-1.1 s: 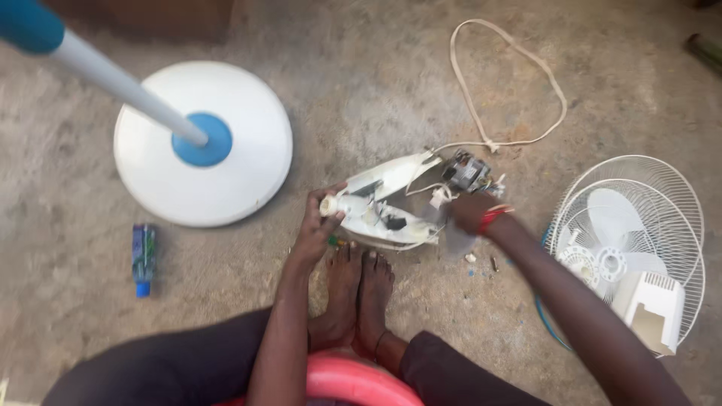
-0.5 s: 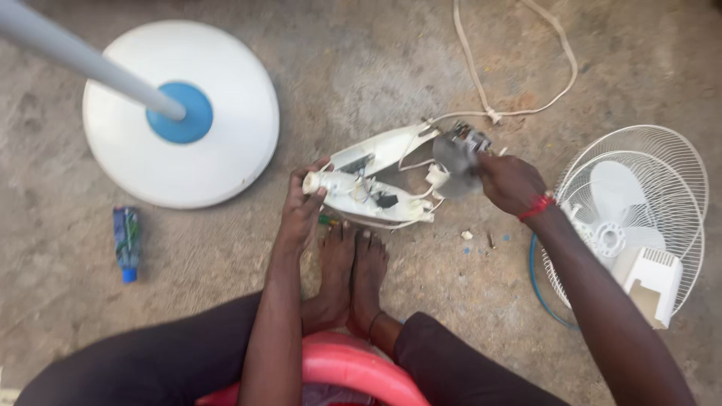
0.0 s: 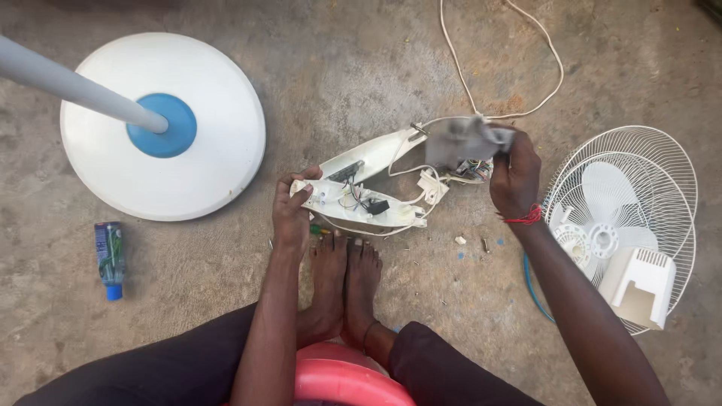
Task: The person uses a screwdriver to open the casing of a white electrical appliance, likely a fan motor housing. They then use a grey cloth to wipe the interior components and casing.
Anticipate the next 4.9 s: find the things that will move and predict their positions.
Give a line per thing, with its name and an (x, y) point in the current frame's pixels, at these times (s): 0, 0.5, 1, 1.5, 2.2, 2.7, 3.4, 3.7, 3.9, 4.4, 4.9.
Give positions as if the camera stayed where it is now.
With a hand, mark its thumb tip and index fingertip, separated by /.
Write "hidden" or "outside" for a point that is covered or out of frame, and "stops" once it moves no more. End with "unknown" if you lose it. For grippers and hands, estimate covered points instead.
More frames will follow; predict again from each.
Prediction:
grey cloth: (463, 140) (481, 116) (449, 111) (407, 217) (404, 189) (412, 185) (413, 180) (350, 131) (292, 167) (292, 167) (334, 143)
white casing half with black capacitor: (359, 205) (358, 196) (361, 188) (352, 197) (347, 191) (348, 194) (356, 193) (349, 192) (379, 198) (381, 200) (350, 200)
left hand: (314, 184)/(302, 171) (312, 175)/(297, 168) (314, 169)/(301, 160) (312, 172)/(298, 163) (307, 169)/(298, 162) (306, 177)/(297, 167) (299, 176)/(294, 168) (266, 164)/(297, 164) (256, 170)/(285, 153) (250, 179)/(294, 159) (252, 172)/(292, 184)
right hand: (495, 160)/(486, 142) (485, 158)/(478, 149) (464, 186)/(458, 183) (444, 205)/(426, 205) (404, 207)/(397, 202) (400, 216)/(400, 202) (426, 185)/(422, 180) (367, 173)/(361, 156) (319, 209)/(304, 191) (312, 185)/(309, 164) (341, 162)/(342, 144)

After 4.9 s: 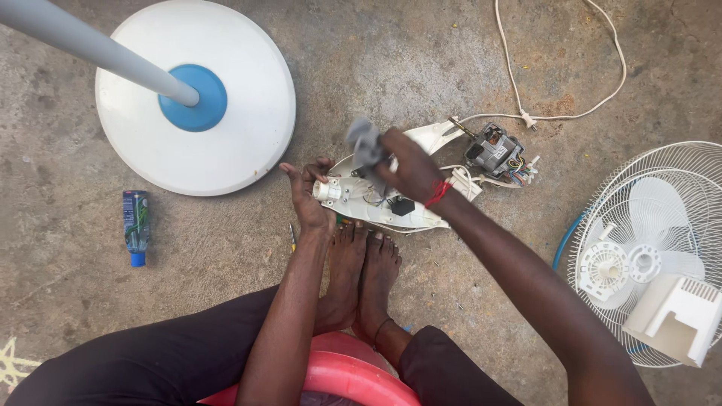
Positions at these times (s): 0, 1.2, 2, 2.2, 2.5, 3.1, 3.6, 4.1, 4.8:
grey cloth: (365, 144) (417, 174) (382, 177) (405, 197) (329, 159) (336, 182) (320, 165) (340, 124) (326, 143)
white casing half with black capacitor: (377, 204) (379, 219) (349, 176) (354, 180) (360, 188) (356, 185) (358, 184) (371, 183) (371, 183)
white casing half with switch block: (423, 140) (369, 243) (363, 165) (363, 165) (363, 165) (363, 165) (363, 165) (363, 165) (384, 138)
left hand: (280, 168)/(318, 182) (326, 207)/(317, 185) (304, 164)/(299, 144) (306, 168)/(302, 146) (306, 167)/(302, 144) (305, 167)/(302, 145) (305, 167)/(302, 147) (338, 151)/(317, 120) (330, 156)/(317, 133)
right hand: (371, 164)/(374, 146) (436, 180)/(426, 173) (400, 192)/(395, 179) (397, 198)/(401, 194) (343, 159)/(338, 146) (349, 193)/(350, 191) (339, 159)/(326, 155) (368, 134)/(361, 114) (434, 146)/(453, 119)

